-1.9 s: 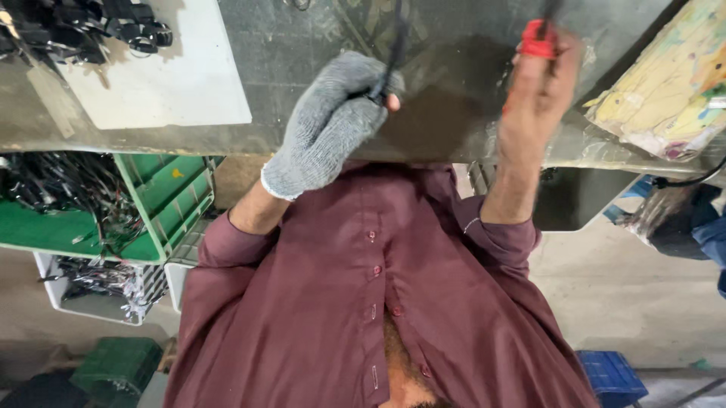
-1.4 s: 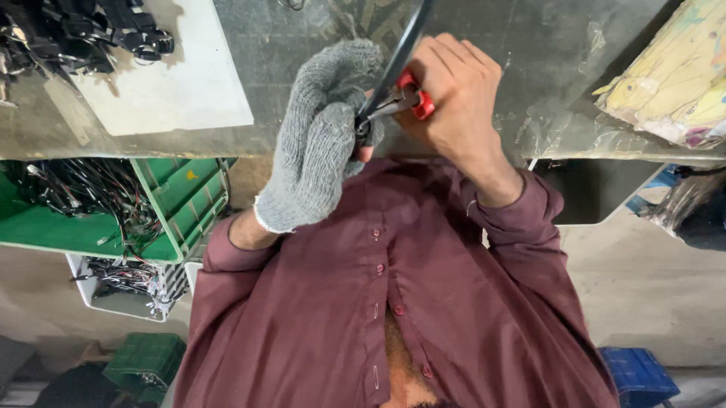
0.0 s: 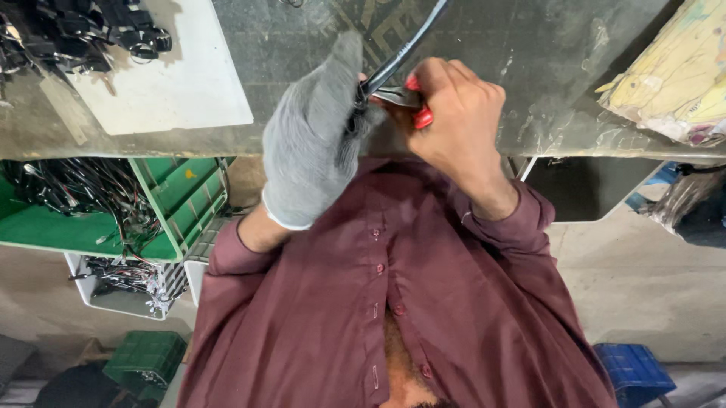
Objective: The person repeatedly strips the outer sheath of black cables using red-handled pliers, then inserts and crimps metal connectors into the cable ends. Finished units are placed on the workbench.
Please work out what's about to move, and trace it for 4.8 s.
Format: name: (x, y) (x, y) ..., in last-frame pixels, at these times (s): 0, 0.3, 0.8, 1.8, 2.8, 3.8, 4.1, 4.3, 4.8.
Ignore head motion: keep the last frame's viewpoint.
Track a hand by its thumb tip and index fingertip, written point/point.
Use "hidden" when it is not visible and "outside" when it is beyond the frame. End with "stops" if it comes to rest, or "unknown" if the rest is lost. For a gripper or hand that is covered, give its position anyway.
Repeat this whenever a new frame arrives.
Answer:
red-handled pliers: (417, 101) (438, 94) (447, 89) (405, 107) (401, 106) (434, 47) stops
black key switch with cable: (362, 96) (360, 106) (364, 124) (358, 125) (360, 108) hidden hidden hidden hidden
black key switch with cable: hidden hidden hidden hidden hidden hidden hidden (441, 31) (383, 85)
left hand: (372, 116)/(341, 49) (370, 133)/(365, 53) (372, 152)/(386, 85) (387, 138)/(348, 60) (373, 128)/(357, 69) (140, 8)/outside (380, 58)/outside (394, 72)/(406, 61) (409, 66)/(423, 0)
right hand: (400, 95)/(423, 86) (425, 87)/(438, 68) (440, 47)/(462, 49) (377, 97)/(400, 83) (367, 95)/(393, 81) unknown

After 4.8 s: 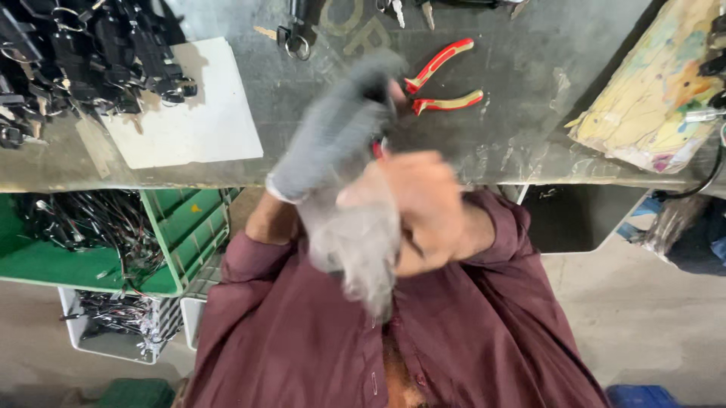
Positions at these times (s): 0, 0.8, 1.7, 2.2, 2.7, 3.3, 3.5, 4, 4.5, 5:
red-handled pliers: (429, 91) (429, 91) (429, 91) (429, 91) (429, 91) (429, 91) (429, 91) (410, 93) (402, 118) (400, 123)
black key switch with cable: (378, 119) (457, 217) (369, 117) (373, 130) (377, 111) (370, 177) (366, 151) (323, 108) (357, 148) (361, 155)
left hand: (399, 105)/(409, 55) (434, 234)/(448, 205) (339, 138)/(320, 98) (359, 141)/(356, 112) (364, 122)/(331, 59) (366, 193)/(376, 163) (364, 167)/(371, 157) (328, 126)/(330, 96) (342, 140)/(353, 104) (365, 156)/(367, 96)
right hand: (355, 213)/(353, 193) outside/(578, 240) (384, 133)/(382, 90) (367, 143)/(371, 110) (381, 117)/(377, 88) (393, 188)/(359, 149) (376, 173)/(358, 136) (393, 129)/(411, 60) (385, 117)/(390, 98) (362, 129)/(392, 109)

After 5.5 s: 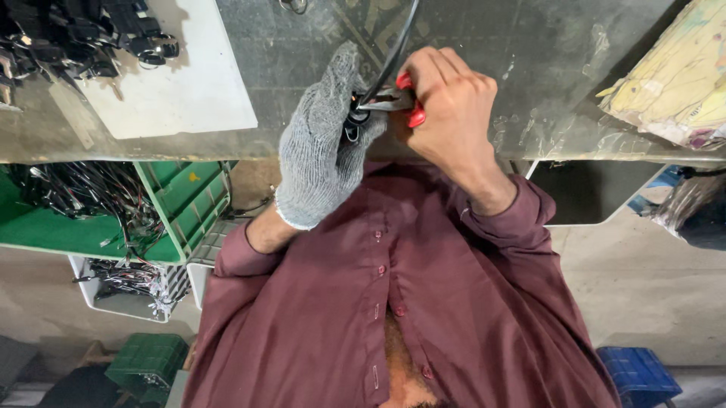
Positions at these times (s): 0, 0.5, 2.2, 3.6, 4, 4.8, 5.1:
red-handled pliers: (410, 100) (416, 105) (418, 32) stops
black key switch with cable: hidden hidden hidden (406, 116) (450, 193) (365, 85) (374, 87)
left hand: (376, 129)/(347, 68) (364, 121)/(352, 69) (256, 34)/outside (414, 148)/(421, 89) (444, 186)/(442, 148) (338, 104)/(336, 68) (369, 101)/(352, 64)

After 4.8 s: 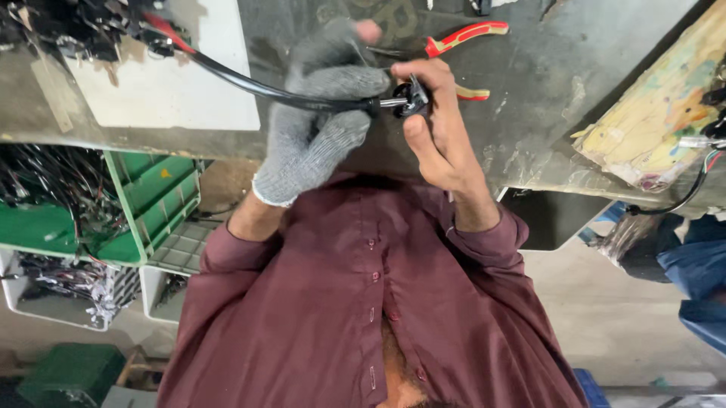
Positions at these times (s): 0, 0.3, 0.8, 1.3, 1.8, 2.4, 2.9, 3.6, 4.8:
red-handled pliers: (451, 59) (451, 59) (451, 59) (451, 59) (451, 59) (451, 59) (471, 120) (412, 120) (408, 137)
black key switch with cable: (391, 103) (398, 106) (398, 109) (399, 101) (388, 152) (345, 59) (395, 134) (368, 126) (375, 152)
left hand: (361, 117)/(362, 84) (388, 118)/(377, 82) (389, 113)/(371, 63) (391, 111)/(371, 53) (385, 169)/(398, 138) (354, 85)/(358, 46) (397, 145)/(412, 99) (385, 147)/(364, 79) (381, 180)/(395, 107)
right hand: (403, 113)/(405, 64) (396, 122)/(400, 83) (396, 123)/(396, 83) (398, 106)/(384, 88) (392, 149)/(387, 125) (378, 130)/(411, 56) (410, 109)/(439, 82) (397, 120)/(411, 99) (371, 130)/(390, 112)

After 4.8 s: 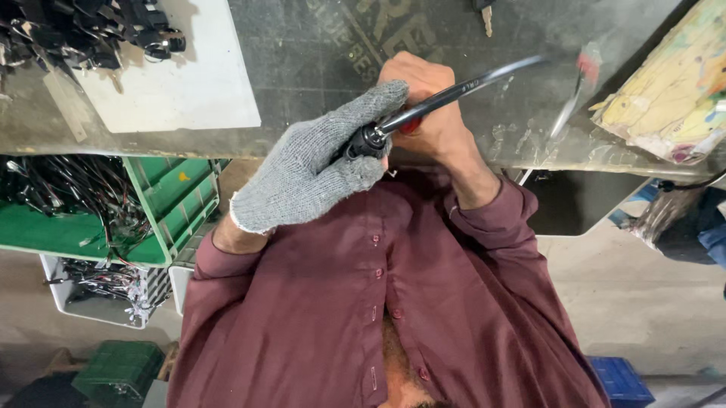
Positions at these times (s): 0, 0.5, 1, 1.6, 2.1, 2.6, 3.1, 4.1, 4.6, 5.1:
red-handled pliers: (408, 121) (422, 54) (436, 45) stops
black key switch with cable: (370, 138) (157, 57) hidden hidden hidden hidden hidden hidden hidden hidden
black key switch with cable: hidden hidden (359, 33) (332, 116) (348, 104) (415, 151) (349, 83) (379, 94) (381, 61) (378, 178)
left hand: (377, 168)/(388, 89) (241, 91)/(214, 53) (364, 79)/(352, 10) (354, 91)/(376, 71) (337, 85)/(331, 70) (440, 177)/(429, 128) (335, 107)/(358, 126) (369, 108)/(353, 74) (367, 71)/(334, 6) (374, 196)/(385, 161)
right hand: (371, 118)/(388, 97) (377, 83)/(433, 32) unknown

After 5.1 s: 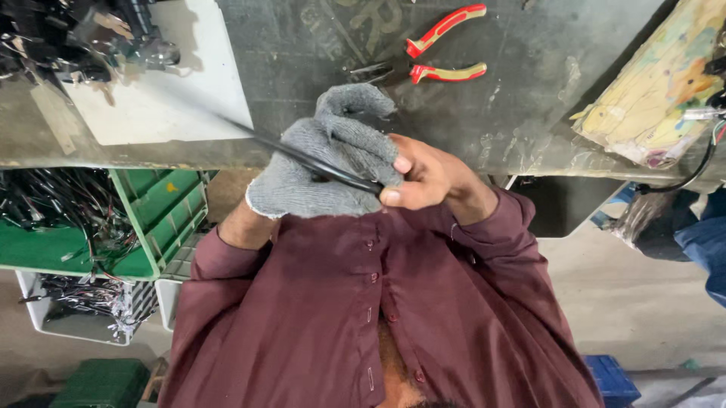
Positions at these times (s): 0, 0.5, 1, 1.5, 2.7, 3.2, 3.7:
red-handled pliers: (429, 58) (429, 58) (424, 108) (415, 105) (393, 119) (395, 40) hidden
black key switch with cable: (374, 187) (324, 60) (376, 132) (363, 144) (357, 137) (13, 111) hidden
left hand: (372, 205)/(381, 171) (314, 75)/(309, 40) (366, 142)/(378, 99) (386, 165)/(376, 81) (366, 165)/(370, 95) (47, 85)/(54, 63) (252, 42)/outside
right hand: (392, 190)/(388, 172) (360, 124)/(395, 39) (399, 94)/(407, 73) (370, 102)/(399, 83) (366, 112)/(377, 86) (357, 55)/(402, 3) unknown

